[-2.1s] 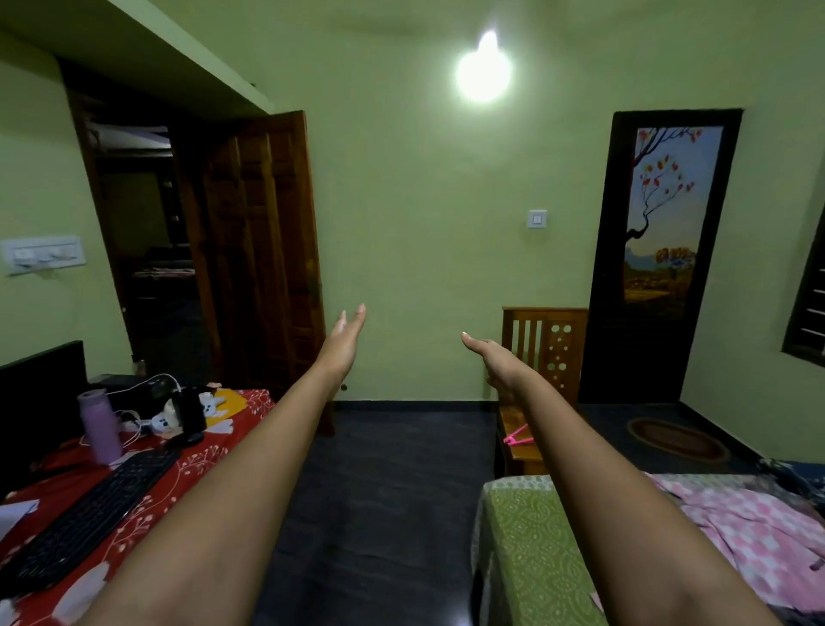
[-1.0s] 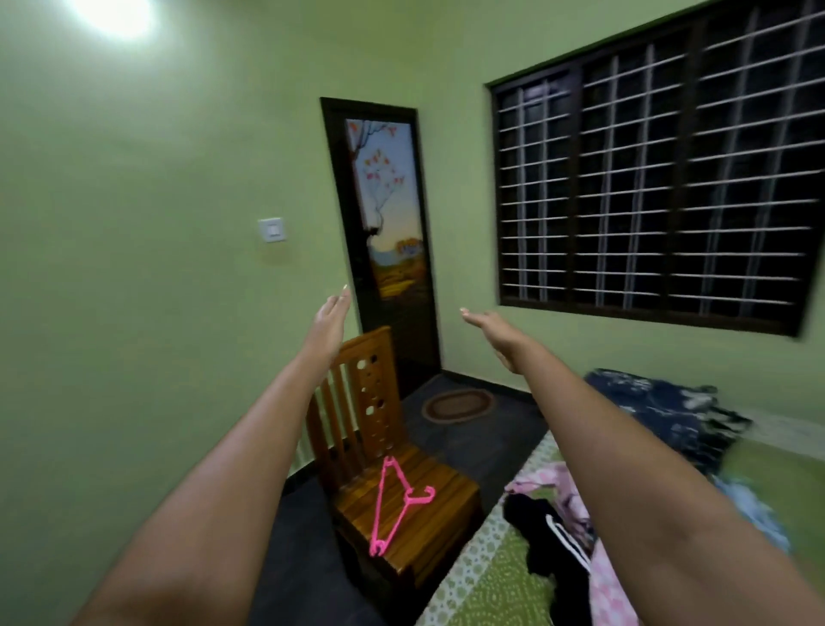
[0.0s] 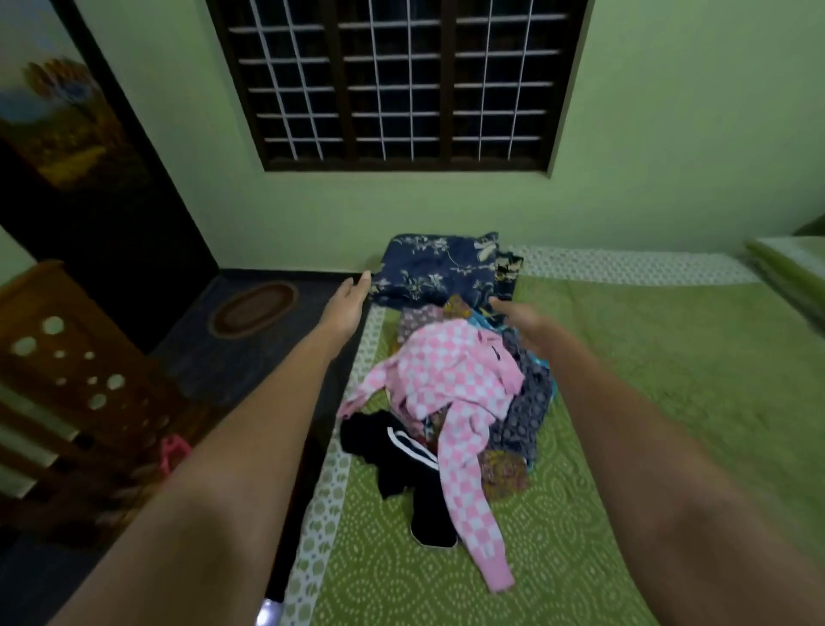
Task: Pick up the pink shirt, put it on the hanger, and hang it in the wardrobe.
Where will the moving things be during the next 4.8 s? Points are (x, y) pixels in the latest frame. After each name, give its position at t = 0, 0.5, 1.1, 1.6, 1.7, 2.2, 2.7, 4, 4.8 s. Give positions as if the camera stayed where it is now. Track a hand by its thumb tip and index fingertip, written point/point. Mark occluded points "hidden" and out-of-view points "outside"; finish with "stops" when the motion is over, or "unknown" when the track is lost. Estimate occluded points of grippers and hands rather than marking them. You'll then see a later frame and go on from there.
pink checkered shirt: (449, 372) (449, 372) (456, 376) (460, 375) (462, 370) (473, 357) (470, 432) (444, 478) (444, 478)
right hand: (488, 298)/(498, 309) (483, 409)/(483, 406) (509, 370)/(514, 384) (505, 357)/(502, 354) (497, 345)/(491, 341) (522, 263)/(498, 253) (602, 477)/(601, 460) (530, 411)/(522, 426) (251, 443)/(242, 444)

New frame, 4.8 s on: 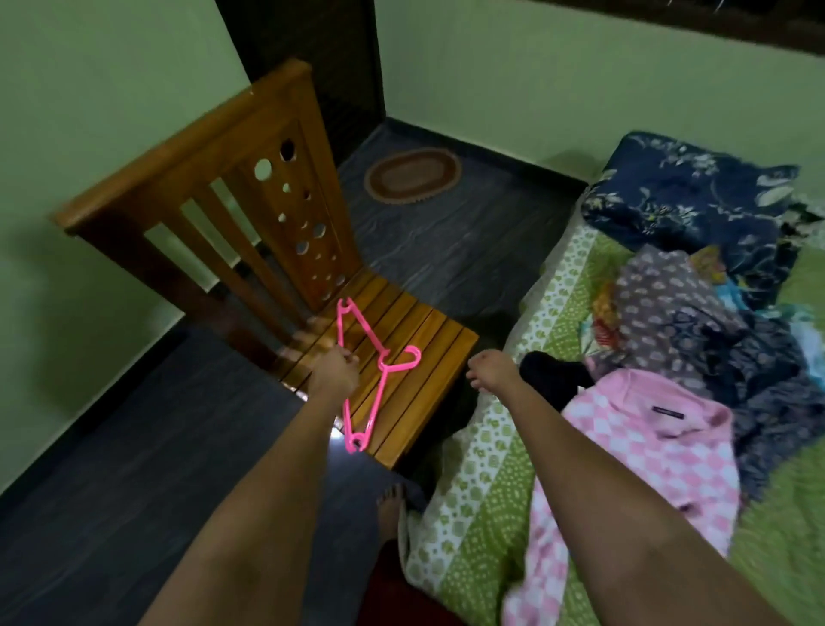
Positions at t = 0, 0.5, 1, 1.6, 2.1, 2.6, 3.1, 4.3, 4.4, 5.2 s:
pink checkered shirt: (657, 465) (657, 465) (657, 465) (657, 465) (629, 482) (652, 490) (691, 515) outside outside outside
pink plastic hanger: (366, 372) (365, 375) (367, 367) (662, 453) (705, 493) (705, 462) (739, 480) outside hidden outside
right hand: (473, 369)/(471, 370) (415, 351)/(426, 356) (424, 339)/(426, 345) (710, 458)/(716, 462) (755, 498)/(754, 503) (751, 446)/(754, 464) (772, 460)/(774, 465) outside outside unknown

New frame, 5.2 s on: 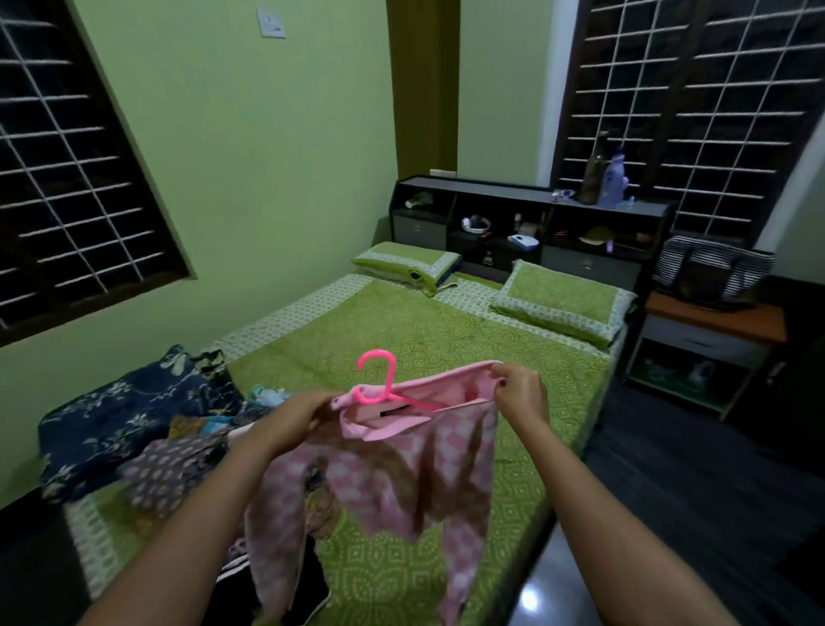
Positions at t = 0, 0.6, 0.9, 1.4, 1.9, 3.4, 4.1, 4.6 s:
pink checkered shirt: (393, 465) (591, 346) (664, 332) (744, 300) (777, 245) outside outside outside
pink plastic hanger: (389, 407) (587, 274) (670, 272) (759, 243) (798, 206) outside outside outside
left hand: (326, 418)/(345, 411) (535, 272)/(539, 257) (628, 262)/(621, 256) (725, 225)/(720, 223) (767, 197)/(739, 196) outside outside outside
right hand: (505, 384)/(489, 369) (687, 288)/(674, 282) (775, 261)/(758, 269) outside outside outside outside outside

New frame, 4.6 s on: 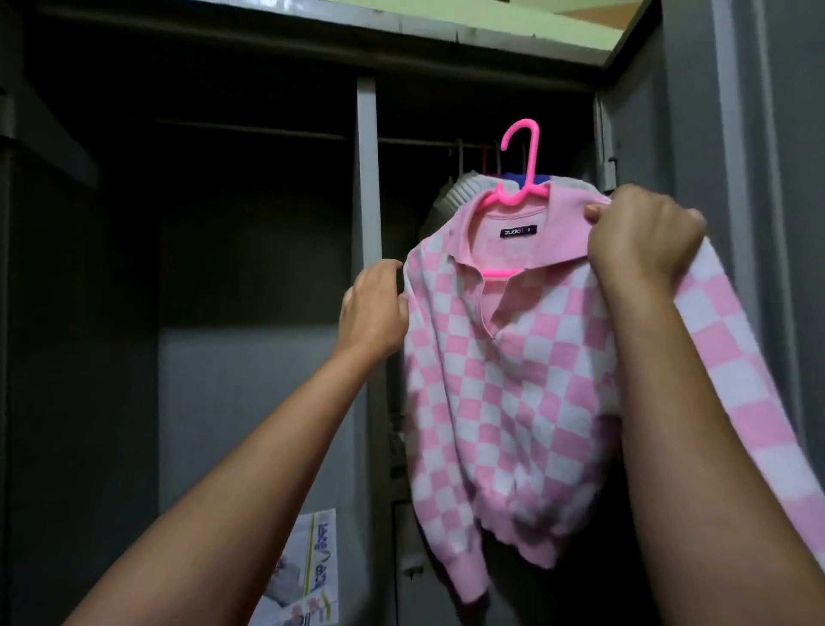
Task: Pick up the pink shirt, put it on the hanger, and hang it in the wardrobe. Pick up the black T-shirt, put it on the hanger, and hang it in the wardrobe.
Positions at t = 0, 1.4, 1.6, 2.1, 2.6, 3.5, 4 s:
pink checkered shirt: (528, 374) (443, 291) (424, 300) (431, 285) (433, 297) (433, 297) hidden
pink plastic hanger: (518, 219) (429, 186) (429, 186) (429, 186) (429, 186) (429, 186) hidden
left hand: (402, 287)/(396, 258) (404, 306)/(372, 257) (396, 342)/(366, 295) (395, 344)/(367, 301) (409, 358)/(373, 313) outside unknown
right hand: (604, 199)/(615, 211) (446, 260)/(493, 251) (462, 406)/(495, 422) (424, 387)/(422, 395) (446, 453)/(452, 462) outside unknown

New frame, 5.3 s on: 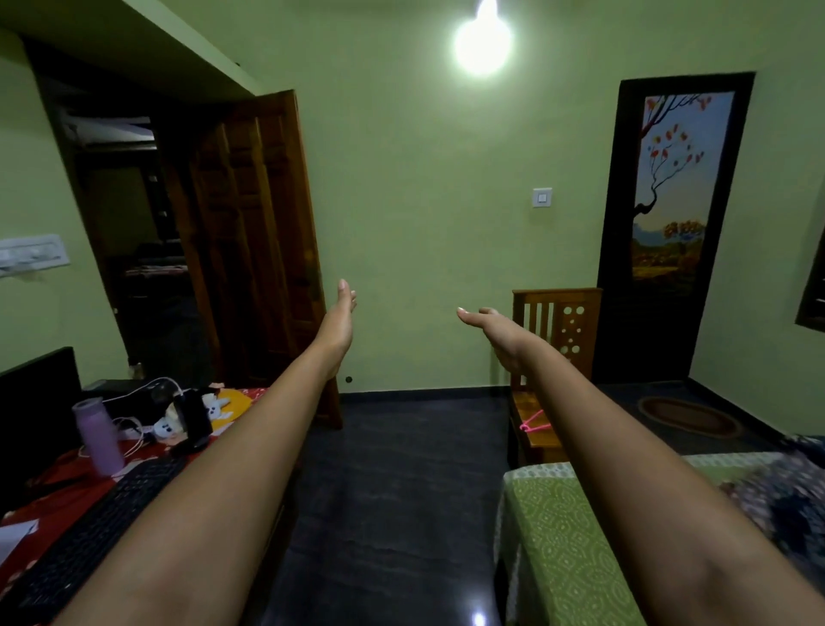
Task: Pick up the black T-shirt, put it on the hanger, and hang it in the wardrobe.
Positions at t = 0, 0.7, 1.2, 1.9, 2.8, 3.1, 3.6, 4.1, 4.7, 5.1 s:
black T-shirt with white trim: (645, 518) (645, 518) (645, 518) (645, 518) (652, 529) (653, 522) (675, 436) (644, 425) (590, 418) (637, 391)
left hand: (346, 278)/(357, 291) (461, 250)/(460, 255) (566, 240)/(573, 251) (671, 341)/(678, 337) (657, 483)/(676, 493) (648, 464)/(649, 463) (655, 362)/(655, 365) (604, 347)/(613, 355) (593, 336)/(616, 326) (640, 311)/(643, 313)
right hand: (455, 308)/(478, 310) (524, 262)/(543, 270) (645, 273)/(684, 289) (736, 385)/(753, 404) (667, 519)/(681, 529) (678, 515)/(688, 533) (724, 430)/(733, 426) (678, 389)/(686, 398) (645, 326)/(642, 319) (643, 306)/(649, 303)

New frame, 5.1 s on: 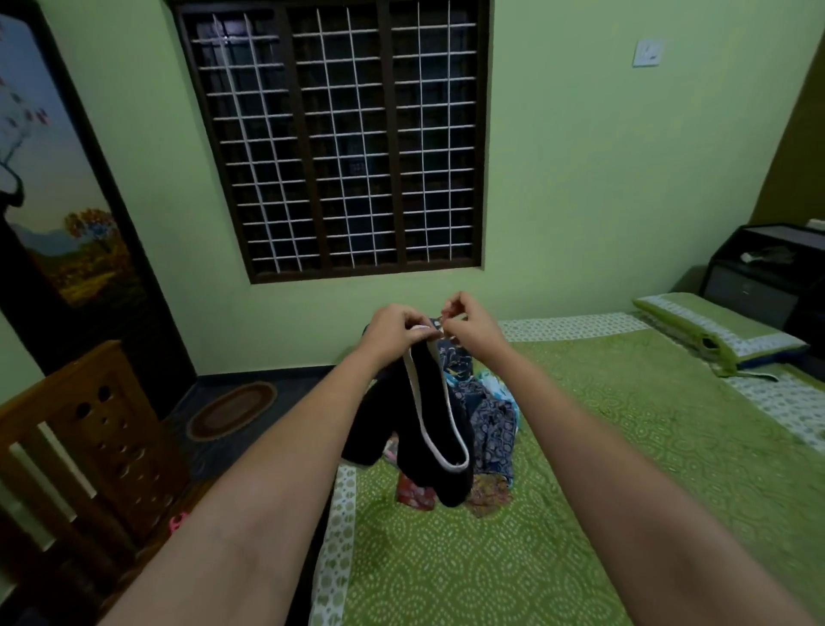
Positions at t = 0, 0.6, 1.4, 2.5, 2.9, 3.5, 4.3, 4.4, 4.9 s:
pink plastic hanger: (178, 521) (178, 521) (178, 521) (178, 521) (178, 521) (240, 522) (460, 469) (461, 470) (465, 463)
black T-shirt with white trim: (419, 426) (414, 488) (452, 540) (475, 550) (475, 550) (475, 550) (464, 574) (461, 575) (462, 565)
left hand: (435, 333)/(434, 333) (363, 338)/(358, 339) (358, 422)/(355, 445) (209, 518)/(201, 532) unknown
right hand: (441, 324)/(443, 315) (486, 421)/(484, 427) (510, 416)/(511, 426) (304, 470)/(303, 476) unknown

